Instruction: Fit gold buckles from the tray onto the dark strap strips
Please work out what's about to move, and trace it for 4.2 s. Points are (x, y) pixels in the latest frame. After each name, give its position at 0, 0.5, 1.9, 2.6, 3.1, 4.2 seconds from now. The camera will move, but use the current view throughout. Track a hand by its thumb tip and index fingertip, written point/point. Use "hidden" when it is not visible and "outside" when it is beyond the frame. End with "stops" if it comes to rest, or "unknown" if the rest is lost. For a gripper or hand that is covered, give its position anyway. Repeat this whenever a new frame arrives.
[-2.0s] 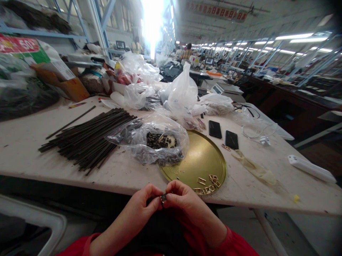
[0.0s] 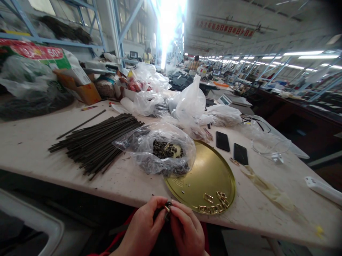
left hand: (166, 210)/(170, 205) (164, 209)/(169, 208) (165, 212)/(169, 218) (164, 213)/(166, 212) (161, 214)/(165, 212) (162, 208)/(165, 197)
right hand: (175, 218)/(171, 208) (174, 213)/(172, 207) (169, 210)/(171, 206) (169, 206)/(166, 205) (167, 214)/(165, 206) (167, 205)/(167, 207)

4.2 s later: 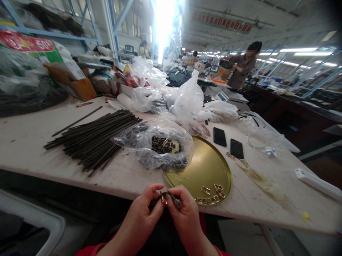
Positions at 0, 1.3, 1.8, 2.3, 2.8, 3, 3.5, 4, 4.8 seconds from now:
dark strap strip: (168, 196) (167, 203) (172, 213) (175, 222) (176, 240) (172, 236) (166, 211) (162, 208) (163, 211)
gold buckle: (164, 201) (166, 203) (171, 216) (174, 226) (175, 240) (173, 237) (168, 209) (168, 206) (169, 201)
left hand: (162, 200)/(165, 190) (167, 202)/(165, 211) (173, 214)/(170, 223) (175, 222)/(171, 231) (175, 237)/(172, 244) (175, 235)/(170, 243) (172, 209)/(166, 219) (165, 204)/(163, 213) (164, 212)/(172, 195)
right hand: (167, 197)/(167, 199) (172, 205)/(167, 201) (174, 213)/(176, 209) (179, 221)/(178, 220) (177, 246)/(178, 239) (173, 241)/(175, 235) (168, 209)/(174, 211) (169, 208)/(164, 207) (165, 208)/(166, 197)

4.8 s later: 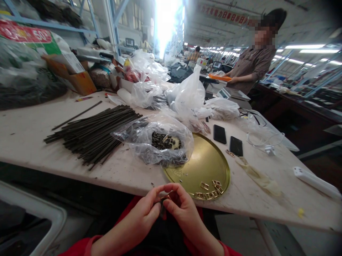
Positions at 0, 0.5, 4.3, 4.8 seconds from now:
left hand: (163, 205)/(171, 189) (154, 211)/(158, 182) unknown
right hand: (164, 202)/(165, 191) (157, 204)/(158, 198) unknown

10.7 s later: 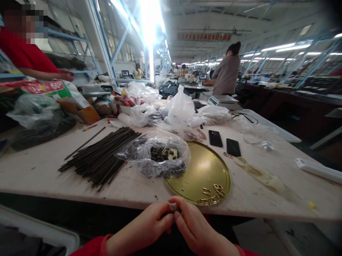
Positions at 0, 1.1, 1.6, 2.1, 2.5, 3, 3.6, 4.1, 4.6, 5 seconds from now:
dark strap strip: (174, 208) (167, 203) (151, 189) (151, 185) (150, 181) stops
dark strap strip: hidden hidden hidden hidden (162, 179) (158, 167) (165, 176) (170, 185) (171, 187) (173, 188)
small strap keeper loop: hidden hidden hidden hidden hidden hidden (179, 170) (182, 180) (180, 181) hidden
left hand: (175, 218)/(177, 230) (158, 197)/(157, 206) (121, 160)/(124, 161) (122, 145)/(123, 142) (155, 185)/(162, 179) (154, 174)/(157, 174) (161, 181)/(166, 180) (161, 191)/(166, 186) (165, 192)/(165, 204) (168, 192)/(169, 203)
right hand: (177, 218)/(169, 205) (174, 204)/(171, 200) (178, 187)/(175, 178) unknown

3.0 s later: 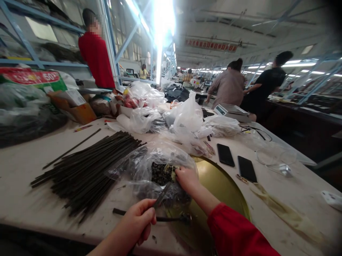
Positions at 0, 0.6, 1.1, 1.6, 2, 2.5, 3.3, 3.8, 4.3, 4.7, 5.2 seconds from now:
dark strap strip: (161, 197) (172, 218) (179, 236) (182, 239) (184, 242) (185, 248) (182, 233) (192, 248) (177, 247) (175, 246) (172, 242)
small strap keeper loop: hidden (194, 211) (198, 230) (193, 229) hidden hidden (188, 225) (198, 237) (181, 236) (179, 237) (173, 236)
left hand: (157, 211)/(160, 207) (167, 231)/(172, 221) (167, 248)/(172, 233) (172, 250)/outside (177, 249)/outside (182, 254)/outside (179, 249)/outside outside outside outside outside
right hand: (178, 176)/(175, 177) (196, 211)/(198, 216) (204, 229)/(204, 229) (198, 226)/(198, 220) (196, 230)/(191, 219) (189, 243)/(182, 236) (222, 235)/(221, 231) outside outside outside/(191, 255) outside/(187, 254)

